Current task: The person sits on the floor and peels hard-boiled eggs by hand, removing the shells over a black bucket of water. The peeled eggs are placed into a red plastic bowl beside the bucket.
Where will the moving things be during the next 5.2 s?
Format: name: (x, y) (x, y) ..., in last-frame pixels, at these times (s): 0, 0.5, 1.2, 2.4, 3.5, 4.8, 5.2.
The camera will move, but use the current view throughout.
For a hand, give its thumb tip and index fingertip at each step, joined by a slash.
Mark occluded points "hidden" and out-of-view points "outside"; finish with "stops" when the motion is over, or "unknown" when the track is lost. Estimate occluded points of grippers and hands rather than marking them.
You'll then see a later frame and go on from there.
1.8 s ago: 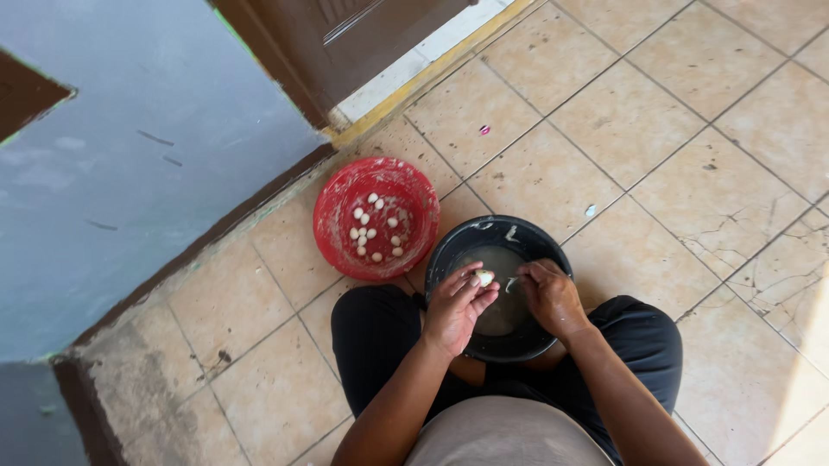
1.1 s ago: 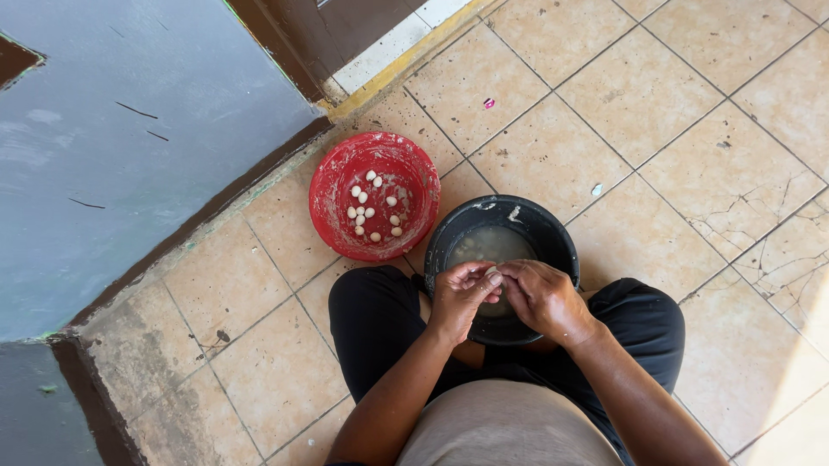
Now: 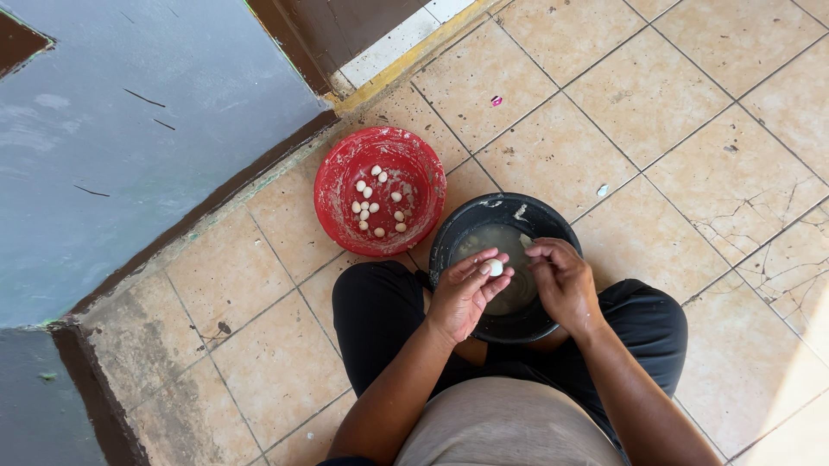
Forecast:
small boiled egg: (494, 268) (500, 274) (499, 279) hidden (384, 197) stops
left hand: (486, 265)/(495, 253) (494, 271)/(504, 259) (504, 289)/(498, 248) (424, 214)/(423, 199) (509, 272)/(507, 257) (506, 274)/(510, 262) (508, 278)/(515, 264)
right hand: (537, 259)/(529, 252) (514, 273)/(511, 264) (540, 261)/(544, 246) (502, 297)/(505, 285) (516, 271)/(521, 261) (522, 273)/(518, 262) (526, 267)/(523, 263)

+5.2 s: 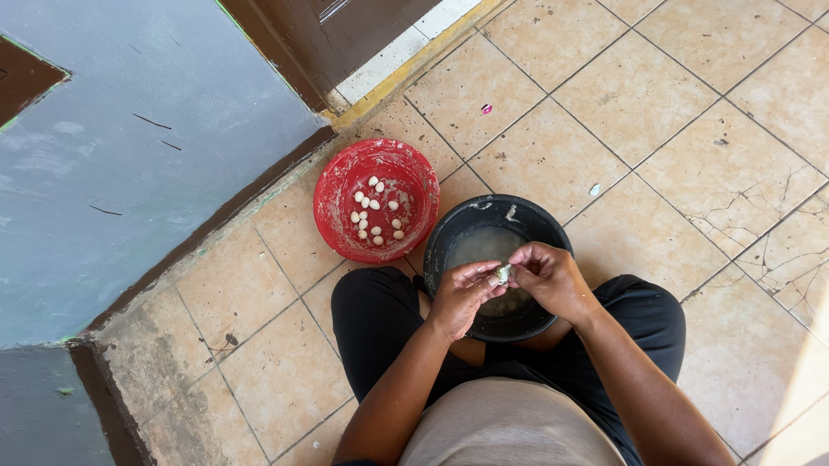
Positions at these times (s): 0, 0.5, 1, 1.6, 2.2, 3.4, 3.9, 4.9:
small boiled egg: (501, 274) (492, 268) (499, 267) (496, 271) (482, 268) (491, 273) (496, 278) (485, 268)
left hand: (495, 279)/(501, 266) (482, 266)/(489, 259) (497, 277)/(493, 263) (485, 269)/(494, 257) (482, 274)/(491, 259) (498, 284)/(498, 263) (503, 285)/(502, 265) (486, 271)/(487, 264)
right hand: (511, 268)/(508, 265) (528, 249)/(522, 241) (505, 267)/(506, 258) (512, 271)/(512, 268) (521, 259)/(517, 258) (517, 266)/(511, 262) (507, 274)/(506, 268) (495, 279)/(491, 267)

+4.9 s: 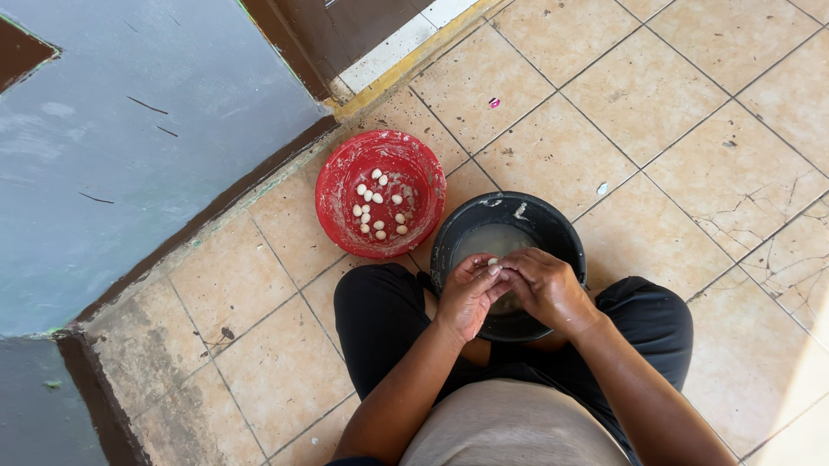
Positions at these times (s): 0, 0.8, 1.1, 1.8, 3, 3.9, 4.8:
red plastic bowl: (380, 194) (380, 194) (380, 194) (397, 187) outside outside hidden
small boiled egg: (494, 264) (491, 269) (445, 245) hidden hidden hidden hidden
left hand: (494, 267)/(495, 260) (490, 270)/(492, 262) (448, 245)/(448, 236) (375, 219)/(371, 219) (563, 254)/(556, 249) (518, 277)/(509, 266) (520, 274)/(523, 259)
right hand: (505, 276)/(501, 263) (534, 262)/(530, 257) (518, 280)/(520, 276) (525, 281)/(529, 272) outside (560, 296)/(553, 290) (530, 267)/(524, 266)

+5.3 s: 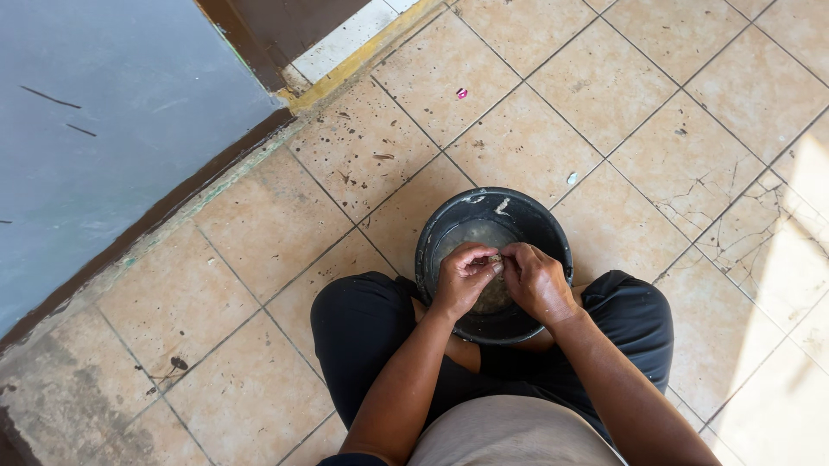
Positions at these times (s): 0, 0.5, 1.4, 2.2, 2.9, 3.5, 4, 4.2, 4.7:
left hand: (498, 267)/(497, 253) (479, 250)/(486, 243) (483, 255)/(491, 246) (483, 255)/(480, 245) (483, 255)/(491, 241) (489, 260)/(491, 252) (493, 262)/(494, 253) (495, 266)/(498, 259) (491, 265)/(496, 248)
right hand: (505, 262)/(507, 252) (511, 253)/(511, 249) (504, 253)/(505, 250) (497, 253)/(496, 247) (515, 249)/(512, 242) (499, 257)/(499, 249) (501, 263)/(499, 250) (499, 266)/(500, 255) (521, 242)/(517, 238)

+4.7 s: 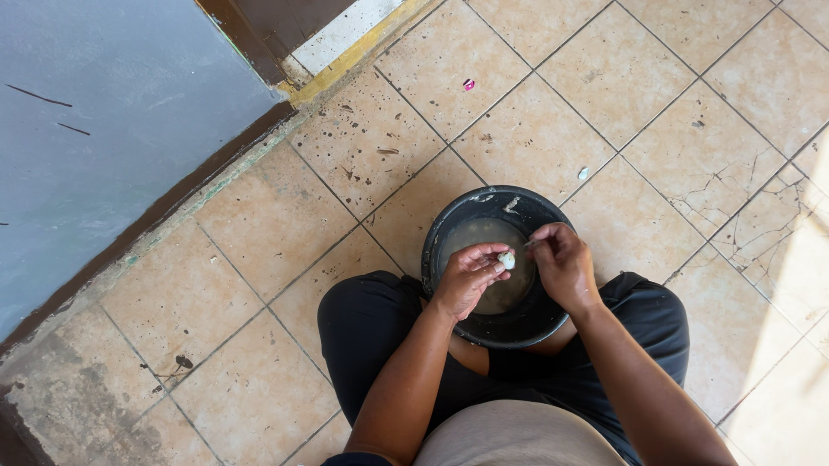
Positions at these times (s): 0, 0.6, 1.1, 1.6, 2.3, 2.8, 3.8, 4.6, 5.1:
left hand: (501, 265)/(508, 248) (502, 268)/(506, 252) (501, 261)/(507, 246) (508, 272)/(510, 254) (499, 264)/(500, 246) (508, 268)/(503, 249) (505, 270)/(504, 254) (464, 243)/(469, 232) (474, 252)/(476, 239)
right hand: (533, 243)/(530, 239) (517, 258)/(513, 252) (524, 252)/(523, 248) (515, 265)/(513, 257) (529, 243)/(521, 241) (513, 261)/(509, 253) (513, 264)/(509, 256) (509, 264)/(500, 253) (500, 290)/(500, 284)

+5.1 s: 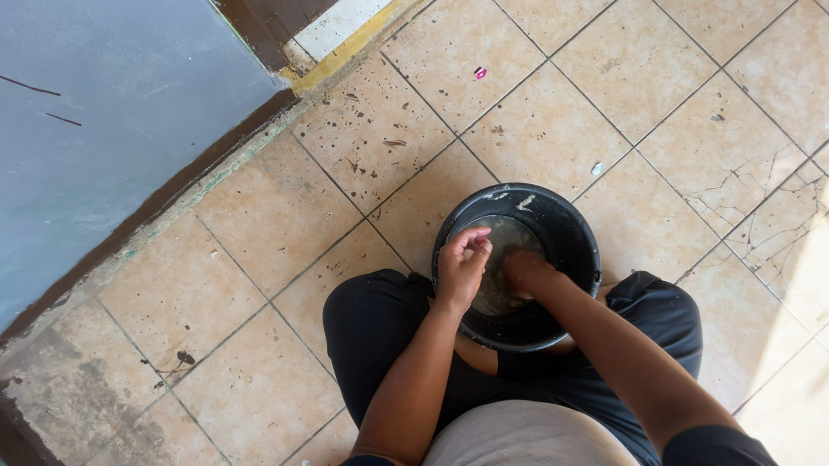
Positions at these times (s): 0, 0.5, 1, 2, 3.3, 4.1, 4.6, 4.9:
left hand: (488, 244)/(490, 230) (516, 253)/(517, 236) (518, 256)/(522, 242) (525, 262)/(525, 248) (517, 263)/(516, 243) (515, 264)/(514, 241) (516, 261)/(521, 241) (517, 269)/(519, 245)
right hand: (510, 281)/(509, 275) (524, 248)/(519, 242) (531, 252)/(534, 244) (528, 258)/(527, 248) (526, 251)/(527, 244) (532, 267)/(529, 251) stops

